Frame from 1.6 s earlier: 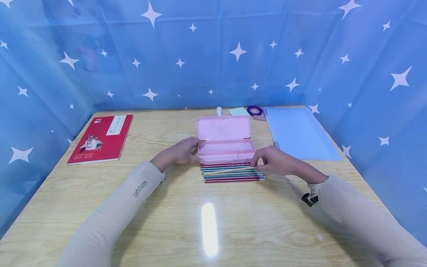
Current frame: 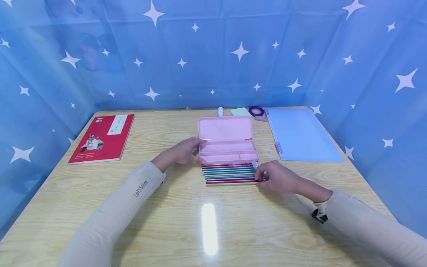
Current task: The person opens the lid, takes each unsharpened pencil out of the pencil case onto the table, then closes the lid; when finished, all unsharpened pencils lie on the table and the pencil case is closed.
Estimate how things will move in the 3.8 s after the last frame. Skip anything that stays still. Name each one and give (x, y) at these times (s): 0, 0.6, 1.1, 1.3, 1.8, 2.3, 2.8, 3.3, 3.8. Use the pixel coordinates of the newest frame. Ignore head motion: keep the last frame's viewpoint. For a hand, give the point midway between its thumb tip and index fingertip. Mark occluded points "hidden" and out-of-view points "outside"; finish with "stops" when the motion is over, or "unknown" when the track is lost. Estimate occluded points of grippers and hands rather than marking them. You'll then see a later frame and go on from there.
pink plastic pencil case: (227, 142) (227, 142) (227, 142) (227, 142) (227, 143) (228, 143) (228, 143) (229, 145) (230, 151)
right hand: (262, 184) (263, 178) (261, 149) (259, 144) (256, 146) (256, 145) (257, 142) (257, 145) (257, 149)

